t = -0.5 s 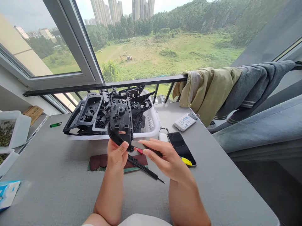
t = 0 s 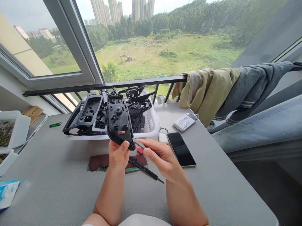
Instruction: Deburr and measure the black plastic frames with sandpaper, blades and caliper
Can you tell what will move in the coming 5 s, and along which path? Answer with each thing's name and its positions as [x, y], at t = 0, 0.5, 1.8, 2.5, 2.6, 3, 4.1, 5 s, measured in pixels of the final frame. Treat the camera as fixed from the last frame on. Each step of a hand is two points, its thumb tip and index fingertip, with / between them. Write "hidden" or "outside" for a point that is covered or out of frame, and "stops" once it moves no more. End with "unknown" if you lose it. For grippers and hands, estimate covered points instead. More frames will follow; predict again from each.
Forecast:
black plastic frame: [119, 121] [122, 122] [132, 128] [111, 125] [110, 125] [108, 124] [115, 126] [109, 126]
metal file with yellow-black handle: [151, 154] [154, 152] stops
left hand: [128, 140]/[124, 133] [135, 143]/[128, 135] [129, 141]/[130, 130] [122, 135]/[115, 131] [122, 136]/[115, 131] [122, 135]/[114, 131] [136, 140]/[123, 134] [135, 141]/[120, 137]
right hand: [145, 148]/[133, 140] [151, 146]/[138, 143] [153, 150]/[143, 150] [139, 147]/[134, 143] [139, 145]/[135, 141] [140, 145]/[135, 141] [142, 143]/[138, 144] [139, 144]/[136, 147]

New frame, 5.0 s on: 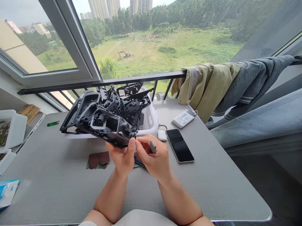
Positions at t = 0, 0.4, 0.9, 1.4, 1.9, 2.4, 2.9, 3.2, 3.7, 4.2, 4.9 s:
black plastic frame: [107, 124] [112, 124] [121, 124] [122, 125] [121, 122] [110, 120] [111, 120] [111, 120] [123, 124] [119, 133] [115, 153]
metal file with yellow-black handle: [154, 149] [156, 150] [155, 145] [152, 145] [152, 140] [159, 146] [160, 147] [159, 148] [151, 143] [152, 150] [173, 176]
left hand: [133, 139]/[118, 134] [133, 138]/[121, 132] [127, 137]/[121, 128] [133, 135]/[122, 127] [125, 129]/[119, 127] [121, 129]/[112, 129] [121, 128]/[113, 129] [122, 128]/[114, 130] [131, 132]/[121, 127] [117, 140]/[114, 136] [112, 155]/[112, 148]
right hand: [138, 141]/[134, 145] [139, 143]/[140, 149] [140, 134]/[138, 137] [135, 141]/[135, 140] [148, 131]/[137, 132] [138, 135]/[136, 134] [139, 136]/[137, 136] [138, 138]/[136, 137] [140, 133]/[137, 136] [138, 138]/[136, 140] [150, 155]/[149, 151]

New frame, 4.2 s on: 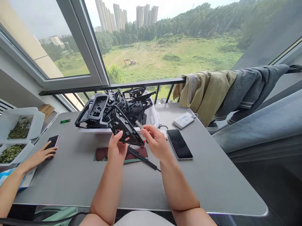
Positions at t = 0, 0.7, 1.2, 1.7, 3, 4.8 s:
black plastic frame: [125, 127] [120, 146] [122, 152] [124, 157] [97, 152] [129, 157]
metal file with yellow-black handle: [151, 136] [172, 169] [183, 182] stops
black pen-shaped deburring tool: [143, 159] [143, 159] [143, 168] [147, 172] [145, 148] hidden
large folded maroon sandpaper sheet: [132, 154] [132, 154] [132, 154] [132, 154] [132, 154] [153, 150]
left hand: [123, 132]/[121, 130] [118, 147]/[117, 141] [119, 151]/[121, 148] [119, 161]/[123, 156] [102, 155]/[99, 151] [129, 175]/[124, 160]
right hand: [140, 131]/[139, 133] [152, 152]/[151, 149] [137, 165]/[135, 165] [132, 183]/[130, 188] [150, 152]/[148, 146] [154, 140]/[146, 137]

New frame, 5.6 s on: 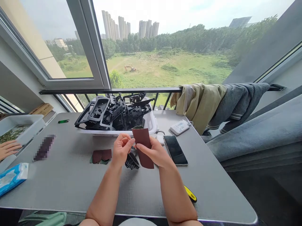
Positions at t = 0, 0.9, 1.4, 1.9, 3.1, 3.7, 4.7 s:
black plastic frame: [132, 157] [131, 150] [129, 147] [130, 141] stops
large folded maroon sandpaper sheet: [143, 148] [141, 146] [143, 148] [144, 137] [147, 141] [147, 140] [148, 146]
left hand: [134, 138]/[129, 141] [135, 138]/[133, 142] [135, 141]/[135, 141] [130, 135]/[132, 132] [132, 137]/[134, 135] stops
right hand: [137, 145]/[136, 142] [136, 147]/[133, 145] [139, 147]/[135, 146] [144, 135]/[138, 137] [142, 140]/[136, 139] [143, 139]/[136, 137] [143, 143]/[138, 139]

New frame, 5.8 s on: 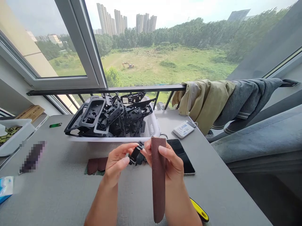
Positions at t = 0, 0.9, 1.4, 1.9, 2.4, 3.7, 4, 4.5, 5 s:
black plastic frame: [137, 154] [132, 165] [135, 164] [136, 164] [137, 164] [138, 158] [141, 158] [139, 144] [133, 144]
large folded maroon sandpaper sheet: [159, 178] [157, 183] [160, 179] [158, 180] [159, 179] [163, 178] [167, 180] [166, 201] [159, 181]
left hand: [131, 158]/[137, 144] [135, 163]/[135, 158] [129, 149]/[133, 151] [137, 151]/[139, 153] [137, 152]/[138, 153] [139, 157]/[135, 152] [137, 158]/[129, 154] [117, 146]/[117, 146] [127, 154]/[122, 154]
right hand: [156, 147]/[147, 147] [150, 161]/[142, 161] [153, 157]/[147, 156] [145, 165]/[141, 169] [147, 162]/[144, 168] [152, 159]/[152, 162] [160, 160]/[157, 164] [157, 191]/[147, 188] [155, 150]/[154, 157]

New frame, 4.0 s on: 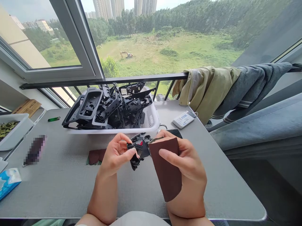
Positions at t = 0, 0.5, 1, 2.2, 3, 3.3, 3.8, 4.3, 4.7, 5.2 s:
black plastic frame: [140, 148] [138, 134] [131, 135] [129, 129] [112, 113] [113, 112] [122, 123] [135, 128] [125, 126] [119, 123]
large folded maroon sandpaper sheet: [166, 168] [165, 187] [158, 169] [149, 160] [149, 163] [149, 163] [152, 167] [153, 164] [149, 168] [147, 169]
left hand: [136, 148]/[128, 145] [115, 137]/[115, 137] [126, 144]/[121, 145] [122, 139]/[127, 135] [129, 144]/[136, 139] [129, 144]/[136, 139] [126, 141]/[122, 140] [139, 149]/[123, 140] [119, 139]/[116, 140] [122, 143]/[119, 143]
right hand: [159, 149]/[156, 153] [156, 179]/[146, 176] [154, 140]/[153, 147] [146, 141]/[142, 145] [140, 145]/[142, 154] [140, 146]/[142, 155] [145, 143]/[145, 147] [152, 137]/[149, 144] [142, 143]/[144, 148] [139, 143]/[146, 151]

